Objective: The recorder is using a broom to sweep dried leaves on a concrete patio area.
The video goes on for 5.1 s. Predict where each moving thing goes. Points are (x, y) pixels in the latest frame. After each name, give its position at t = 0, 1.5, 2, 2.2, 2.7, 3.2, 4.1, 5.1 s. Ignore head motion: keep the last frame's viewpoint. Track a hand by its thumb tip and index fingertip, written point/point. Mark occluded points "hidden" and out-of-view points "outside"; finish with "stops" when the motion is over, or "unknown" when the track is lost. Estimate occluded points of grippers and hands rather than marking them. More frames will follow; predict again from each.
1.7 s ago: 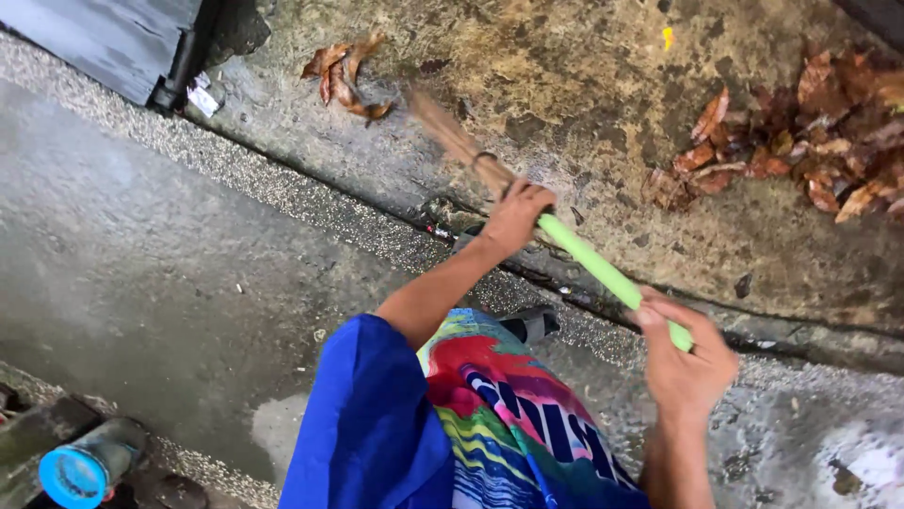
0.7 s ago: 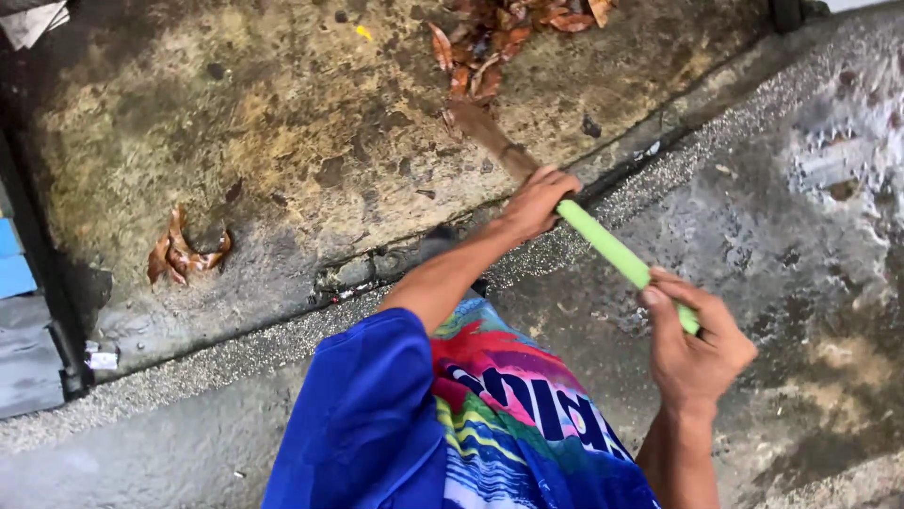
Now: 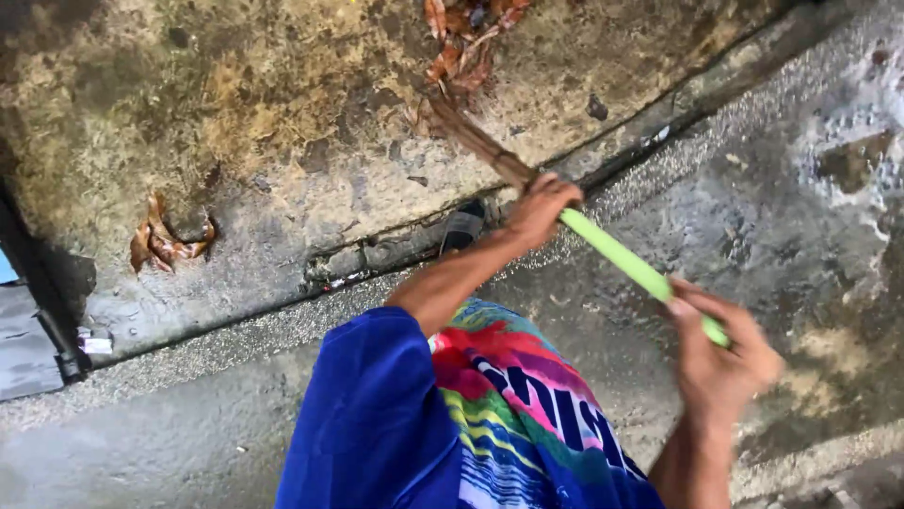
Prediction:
stick broom with green handle: (576, 222) (465, 207) (474, 201) (446, 206) (428, 217) (320, 252) (284, 258) (362, 251)
left hand: (551, 214)/(576, 202) (469, 202)/(480, 182) (479, 190)/(482, 178) (452, 197)/(458, 182) (431, 215)/(444, 200) (339, 244)/(336, 221) (307, 251)/(311, 224) (381, 245)/(372, 223)
right hand: (682, 298)/(686, 296) (535, 239)/(534, 230) (548, 247)/(551, 241) (512, 243)/(513, 235) (493, 250)/(496, 246) (375, 272)/(374, 265) (313, 281)/(310, 275) (429, 270)/(429, 257)

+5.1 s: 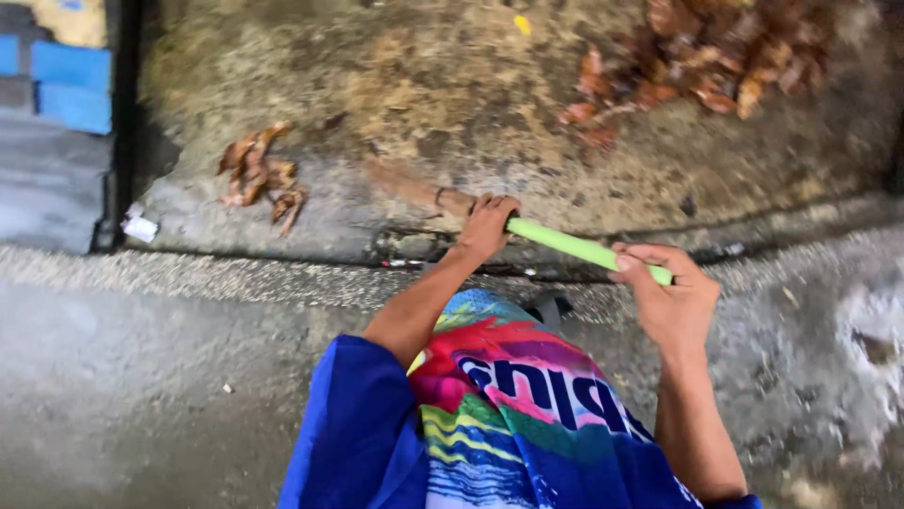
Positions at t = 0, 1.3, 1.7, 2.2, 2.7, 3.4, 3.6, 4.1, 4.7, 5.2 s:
stick broom with green handle: (520, 226) (652, 251) (694, 277) (707, 291) (666, 280) (636, 263) (571, 235) (621, 263) (622, 253) (545, 256)
left hand: (510, 231)/(515, 208) (627, 248)/(647, 240) (658, 263)/(685, 263) (662, 275)/(696, 273) (635, 275)/(656, 266) (609, 256)/(631, 244) (549, 223)/(569, 212) (596, 251)/(615, 243) (611, 251)/(619, 235) (536, 263)/(547, 239)
right hand: (623, 261)/(625, 250) (740, 335)/(751, 331) (803, 377)/(807, 379) (846, 405)/(850, 407) (797, 374)/(805, 371) (756, 348)/(766, 340) (663, 291)/(669, 284) (730, 328)/(734, 324) (732, 324)/(735, 321) (639, 296)/(644, 287)

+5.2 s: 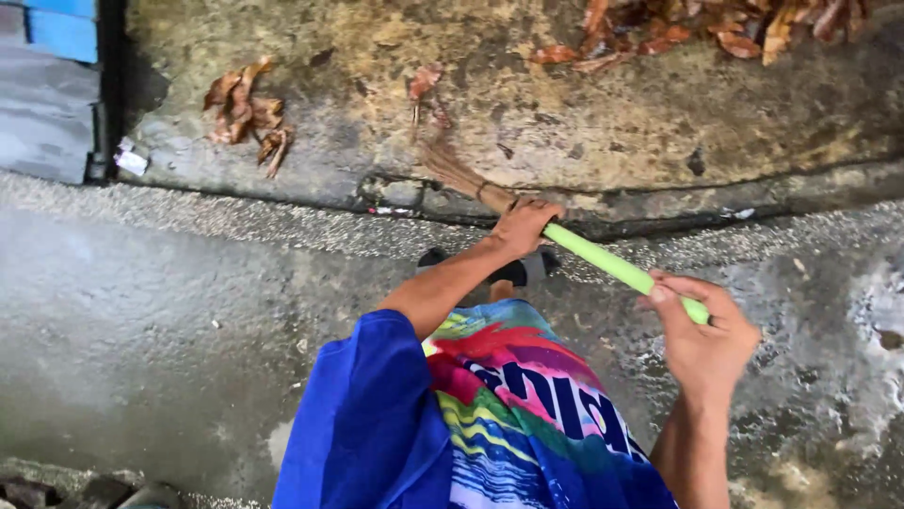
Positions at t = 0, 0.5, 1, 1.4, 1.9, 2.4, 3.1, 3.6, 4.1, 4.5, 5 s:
stick broom with green handle: (558, 235) (538, 213) (602, 200) (531, 215) (506, 184) (502, 193) (429, 207) (421, 182) (414, 204) (412, 233) (526, 248)
left hand: (546, 240)/(560, 215) (528, 216)/(545, 204) (581, 191)/(604, 181) (518, 219)/(533, 198) (487, 180)/(510, 167) (487, 190)/(509, 180) (437, 210)/(443, 189) (434, 182)/(437, 161) (432, 211)/(428, 171) (419, 239)/(422, 214) (514, 245)/(526, 229)
right hand: (661, 286)/(668, 277) (634, 253)/(639, 243) (693, 270)/(700, 264) (636, 264)/(639, 252) (581, 221)/(585, 209) (577, 231)/(582, 222) (489, 231)/(490, 220) (486, 227)/(488, 214) (487, 239)/(490, 224) (481, 256)/(489, 205) (589, 312)/(601, 288)

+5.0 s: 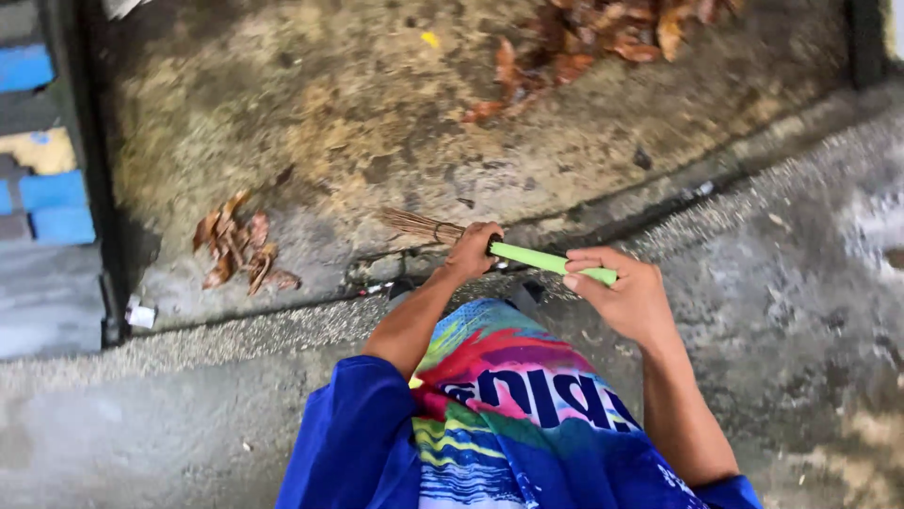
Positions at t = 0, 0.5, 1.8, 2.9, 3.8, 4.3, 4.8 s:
stick broom with green handle: (501, 250) (669, 238) (635, 244) (573, 247) (564, 245) (516, 257) (555, 225)
left hand: (494, 254)/(500, 236) (638, 232)/(662, 215) (612, 236)/(622, 226) (564, 242)/(568, 229) (548, 250)/(556, 227) (506, 257)/(510, 237) (545, 217)/(556, 194)
right hand: (570, 281)/(573, 256) (751, 339)/(777, 319) (781, 297)/(784, 283) (684, 273)/(682, 261) (690, 274)/(688, 267) (613, 278)/(607, 268) (654, 258)/(653, 248)

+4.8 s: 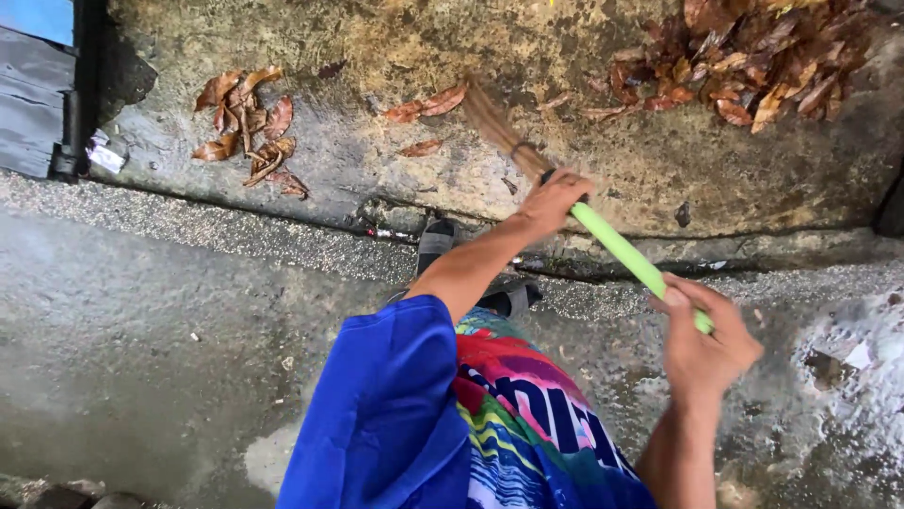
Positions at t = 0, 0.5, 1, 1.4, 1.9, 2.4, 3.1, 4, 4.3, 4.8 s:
stick broom with green handle: (585, 215) (585, 221) (556, 207) (588, 220) (486, 217) (429, 216) (436, 223) (460, 211) (463, 203) (478, 216)
left hand: (573, 206)/(597, 187) (560, 214)/(584, 199) (540, 203)/(557, 190) (567, 212)/(589, 204) (474, 218)/(490, 193) (429, 222)/(438, 194) (430, 231)/(440, 206) (451, 212)/(465, 194) (458, 205)/(470, 185) (466, 221)/(478, 196)
right hand: (675, 289)/(680, 278) (711, 300)/(711, 294) (650, 274)/(653, 265) (693, 298)/(695, 293) (585, 268)/(589, 257) (495, 249)/(494, 238) (520, 255)/(519, 243) (553, 263)/(555, 253) (545, 261)/(547, 251) (577, 271)/(580, 258)

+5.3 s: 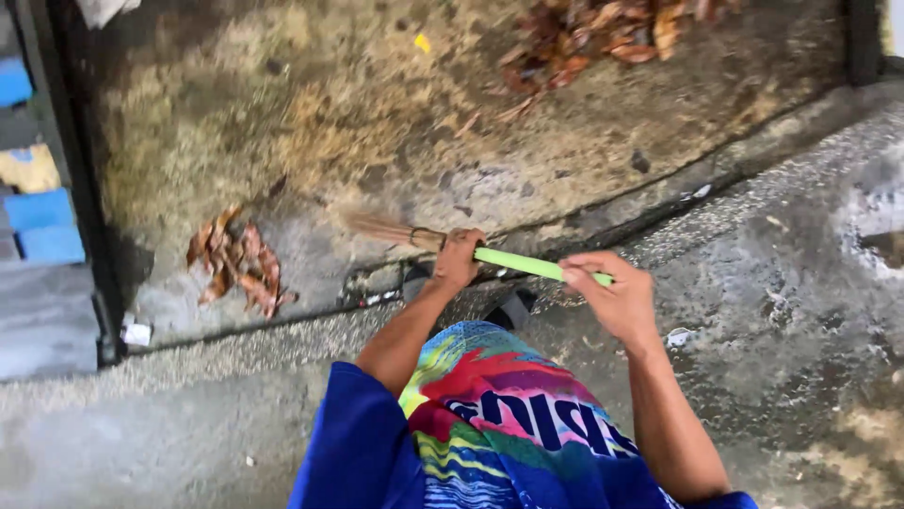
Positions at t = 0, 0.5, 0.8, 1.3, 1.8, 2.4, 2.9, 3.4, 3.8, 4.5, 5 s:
stick broom with green handle: (484, 254) (692, 224) (683, 257) (888, 227) (899, 136) (713, 182) outside (667, 141) (653, 179) (664, 185) (628, 203)
large pile of brown dried leaves: (607, 35) (607, 35) (607, 35) (607, 35) (607, 35) (667, 31) (674, 25) (609, 31) (620, 72) (602, 97) (601, 91)
left hand: (477, 257)/(482, 239) (656, 220)/(679, 206) (650, 255)/(668, 236) (812, 205)/(853, 185) (832, 115)/(882, 91) (672, 180)/(680, 158) (853, 70)/(898, 39) (626, 145)/(634, 109) (616, 191)/(636, 148) (617, 189)/(642, 142) (616, 203)/(611, 168)
right hand: (570, 272)/(571, 258) (815, 309)/(823, 298) (819, 324)/(830, 307) outside outside outside outside (846, 114)/(854, 110) (886, 141)/(888, 138) (883, 187)/(885, 188) (817, 212)/(818, 209)

